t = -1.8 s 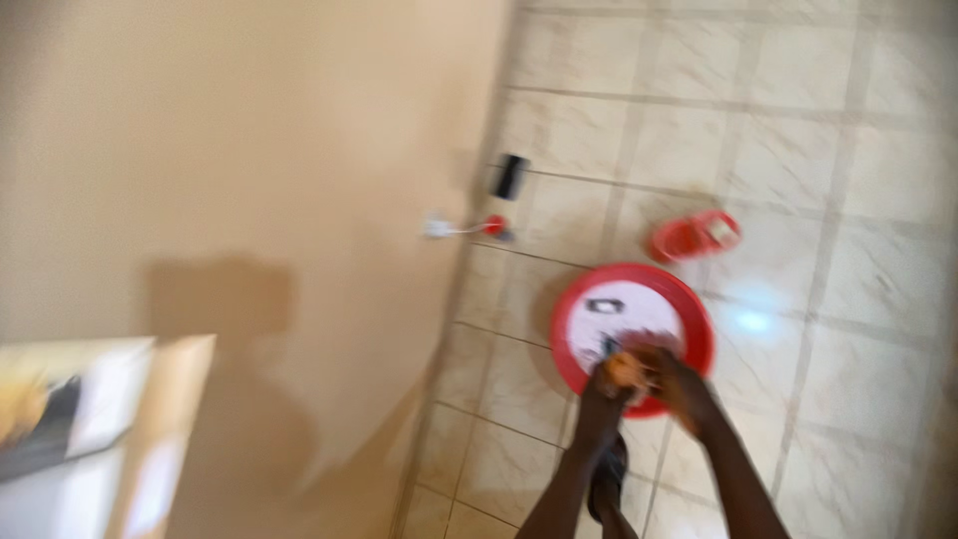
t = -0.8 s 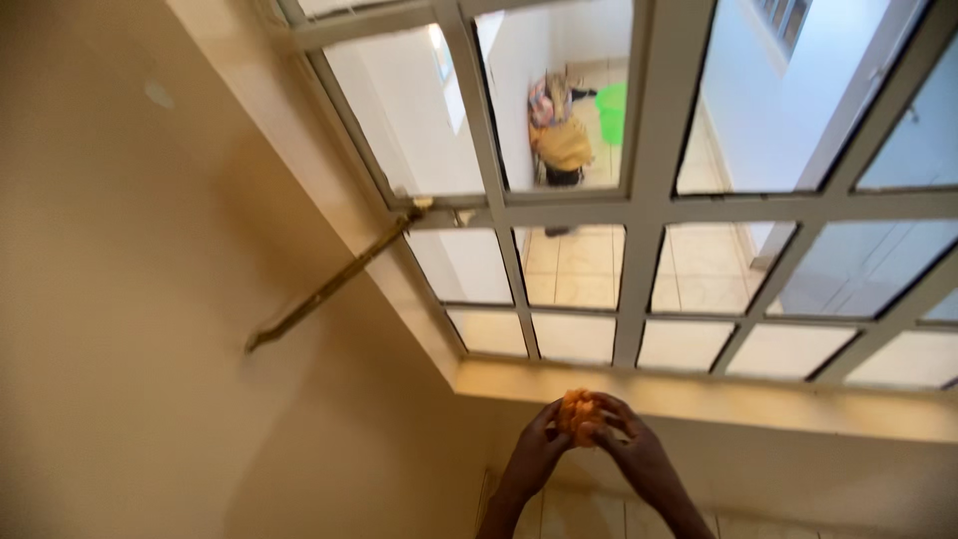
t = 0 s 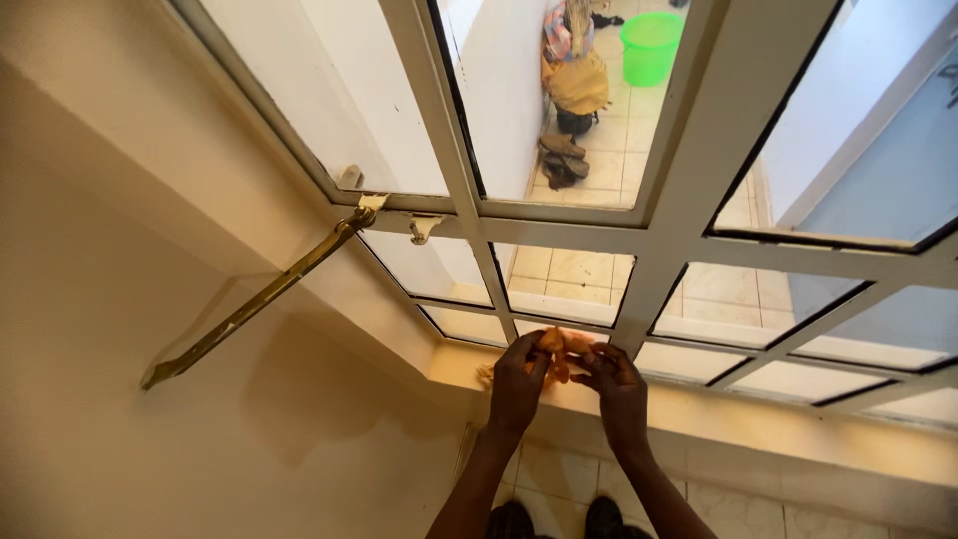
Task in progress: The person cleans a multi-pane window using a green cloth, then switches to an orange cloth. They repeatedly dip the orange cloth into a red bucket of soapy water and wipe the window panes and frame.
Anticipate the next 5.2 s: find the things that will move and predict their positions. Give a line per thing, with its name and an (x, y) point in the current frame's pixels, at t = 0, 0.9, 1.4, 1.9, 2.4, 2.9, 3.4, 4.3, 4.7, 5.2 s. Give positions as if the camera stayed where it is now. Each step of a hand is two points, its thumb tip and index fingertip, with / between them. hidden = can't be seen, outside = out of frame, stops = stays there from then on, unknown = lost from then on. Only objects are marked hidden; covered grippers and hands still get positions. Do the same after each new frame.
orange cloth: (558, 356) (537, 342) (505, 361) (527, 350) (551, 368) (496, 341) (492, 342) (456, 341) (458, 351) (455, 341)
left hand: (550, 347)/(547, 329) (519, 362)/(516, 345) (492, 364)/(487, 352) (524, 358)/(522, 335) (538, 376)/(541, 367) (488, 339)/(487, 333) (491, 338)/(489, 337) (480, 344)/(476, 342) (517, 385)/(515, 373) (458, 362)/(449, 342)
right hand: (593, 353)/(591, 341) (569, 339)/(565, 333) (520, 351)/(520, 348) (558, 355)/(561, 345) (544, 384)/(559, 376) (492, 362)/(498, 363) (502, 384)/(507, 385) (496, 392)/(503, 397) (540, 373)/(548, 362) (458, 386)/(458, 352)

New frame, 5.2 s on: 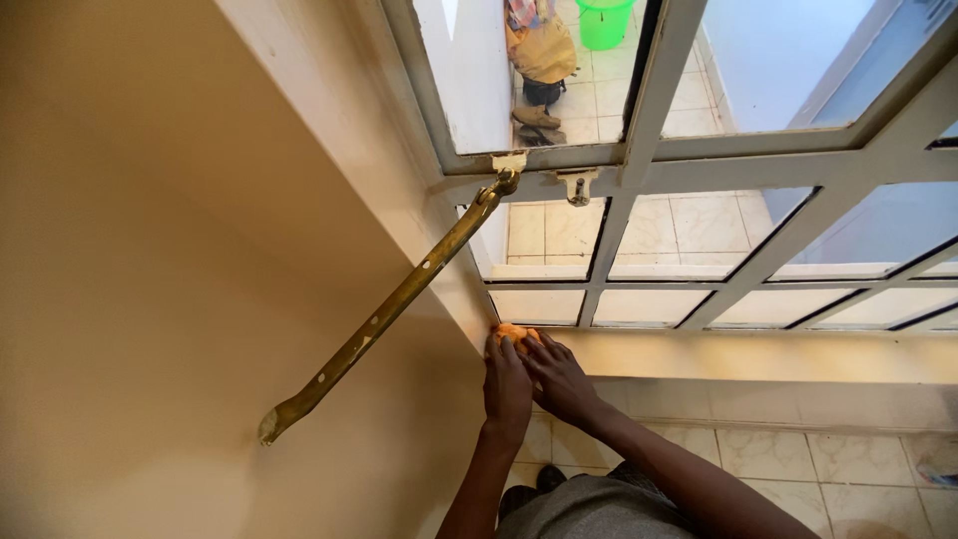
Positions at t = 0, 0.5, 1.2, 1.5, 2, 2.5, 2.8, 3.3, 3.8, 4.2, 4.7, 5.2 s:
orange cloth: (512, 335) (608, 351) (642, 258) (601, 281) (604, 284) (607, 253) (687, 276) (696, 254) (638, 297) (590, 310) (549, 267) (463, 246)
left hand: (521, 357)/(505, 338) (613, 369)/(616, 348) (611, 303)/(614, 266) (572, 303)/(572, 281) (581, 306)/(579, 284) (611, 317)/(603, 289) (622, 330)/(620, 302) (614, 324)/(617, 310) (622, 320)/(615, 282) (584, 293)/(573, 282) (537, 313)/(520, 268) (500, 322)/(471, 273)
right hand: (525, 382)/(518, 347) (614, 381)/(624, 354) (623, 300)/(644, 268) (586, 307)/(591, 285) (610, 299)/(622, 267) (619, 274)/(638, 239) (676, 284)/(699, 258) (667, 291)/(691, 263) (624, 315)/(638, 287) (597, 303)/(610, 281) (555, 297)/(571, 250) (487, 305)/(472, 257)

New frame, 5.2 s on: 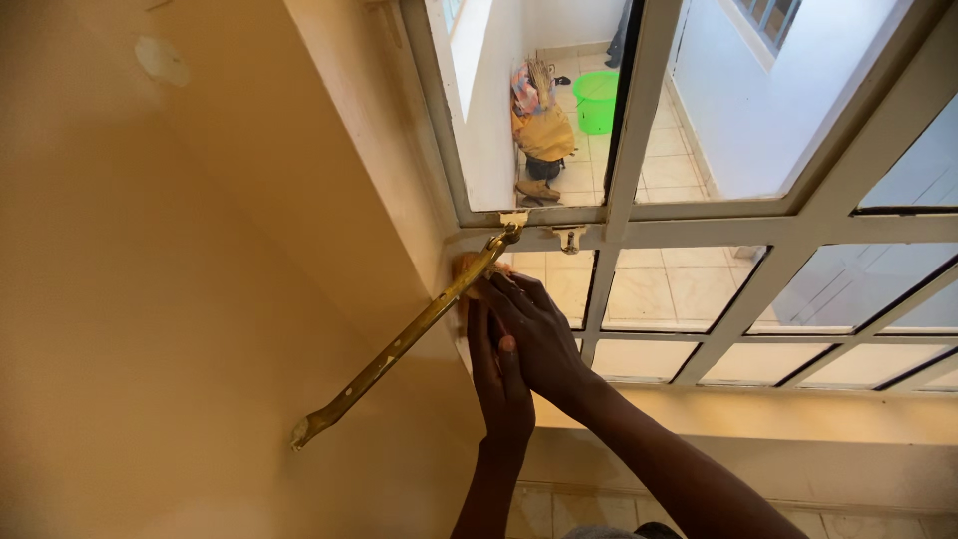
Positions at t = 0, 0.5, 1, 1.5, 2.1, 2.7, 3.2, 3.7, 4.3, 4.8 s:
orange cloth: (477, 274) (494, 298) (552, 314) (683, 305) (720, 97) (761, 125) (687, 127) (722, 71) (668, 145) (572, 175)
left hand: (509, 339)/(484, 298) (498, 347)/(488, 319) (564, 338)/(544, 308) (630, 278)/(628, 259) (653, 206)/(650, 180) (632, 206)/(627, 169) (626, 210)/(612, 165) (626, 207)/(612, 161) (639, 224)/(618, 189) (667, 243)/(654, 236)
right hand: (498, 327)/(485, 282) (508, 334)/(500, 287) (563, 348)/(561, 307) (698, 296)/(713, 272) (694, 173)/(742, 87) (709, 158)/(746, 109) (662, 168)/(672, 133) (698, 84)/(759, 15) (638, 177)/(649, 137) (568, 178)/(526, 166)

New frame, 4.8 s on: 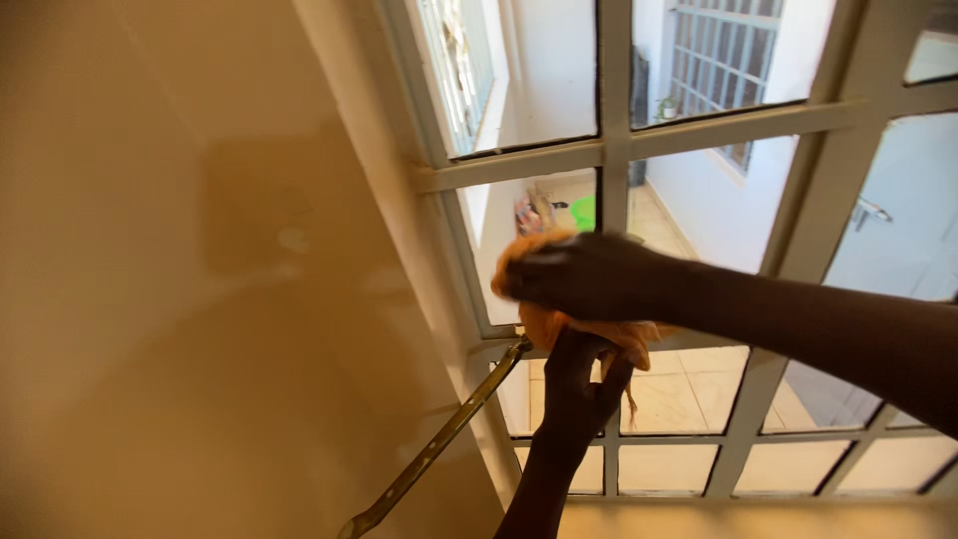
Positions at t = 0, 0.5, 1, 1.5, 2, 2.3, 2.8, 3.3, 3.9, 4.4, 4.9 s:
orange cloth: (546, 292) (515, 253) (510, 269) (566, 277) (503, 52) (495, 19) (532, 33) outside (695, 41) outside (732, 6)
left hand: (632, 351)/(620, 344) (632, 345)/(620, 351) (605, 344)/(596, 331) (557, 315)/(571, 321) (622, 283)/(583, 234) (640, 290)/(590, 236) (612, 201)/(530, 146) (686, 103)/(669, 24) outside (705, 27)/outside (725, 19)/outside
right hand: (543, 295)/(506, 285) (513, 248)/(479, 209) (529, 290)/(483, 270) (598, 310)/(570, 284) (539, 54)/(527, 2) (507, 81)/(481, 6) (558, 75)/(542, 23) (715, 41)/outside (677, 136)/(672, 54) (665, 86)/outside (652, 114)/(703, 11)

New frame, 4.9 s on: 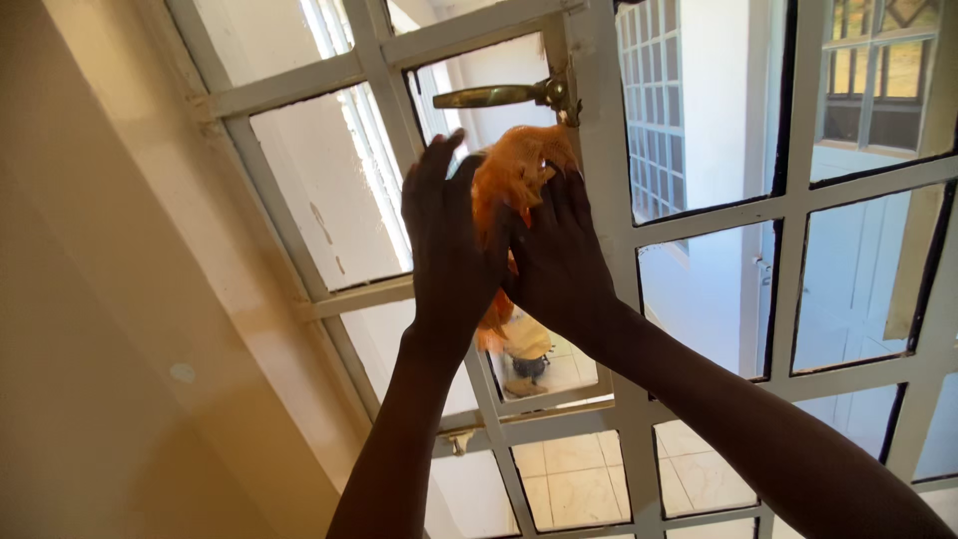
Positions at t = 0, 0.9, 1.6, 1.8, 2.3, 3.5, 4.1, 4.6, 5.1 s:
orange cloth: (516, 183) (507, 241) (514, 248) (527, 228) (546, 207) (566, 155) (552, 160) (600, 221) (544, 213)
left hand: (505, 194)/(479, 151) (559, 130)/(516, 100) (554, 123)/(497, 124) (543, 125)/(490, 125) (532, 126)/(494, 130) (529, 142)/(513, 144) (522, 131)/(500, 141) (574, 297)/(510, 222) (462, 212)/(462, 181)
right hand: (487, 252)/(507, 182) (508, 265)/(509, 225) (520, 260)/(523, 214) (522, 250)/(535, 178) (542, 158)/(576, 123) (546, 83)/(552, 18) (527, 77)/(558, 53) (579, 171)/(620, 124) (541, 195)/(562, 152)

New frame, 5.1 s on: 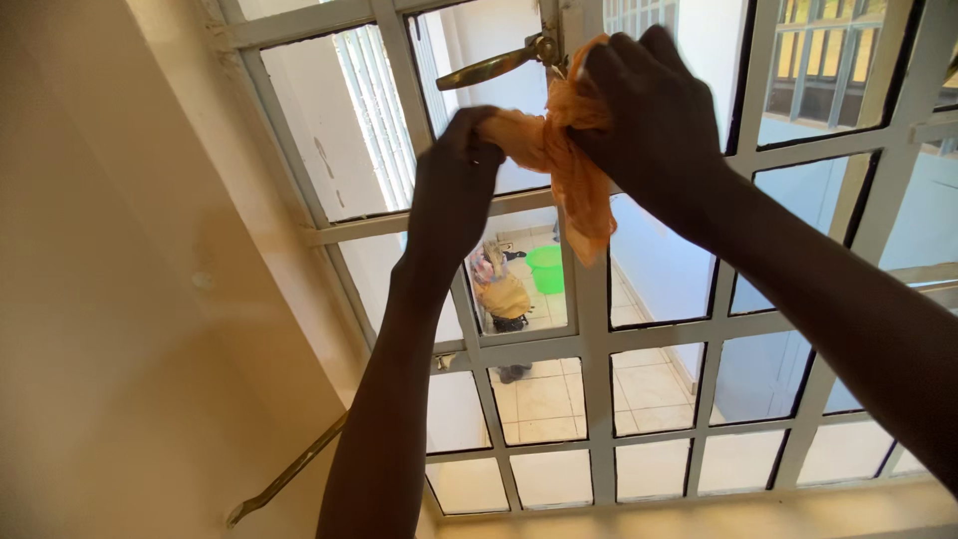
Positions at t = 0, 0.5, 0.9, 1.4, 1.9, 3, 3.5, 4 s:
orange cloth: (569, 147) (519, 160) (559, 206) (627, 172) (619, 165) outside outside outside
left hand: (491, 142)/(492, 113) (502, 190)/(481, 189) (511, 108)/(495, 99) (582, 60)/(571, 28) (598, 82)/(568, 62) (589, 94)/(556, 89) (578, 83)/(543, 65) (581, 105)/(566, 49)
right hand: (568, 129)/(594, 85) (508, 232)/(499, 178) (565, 201)/(550, 164) (649, 141)/(639, 90) (633, 135)/(624, 69) outside (474, 18)/outside outside

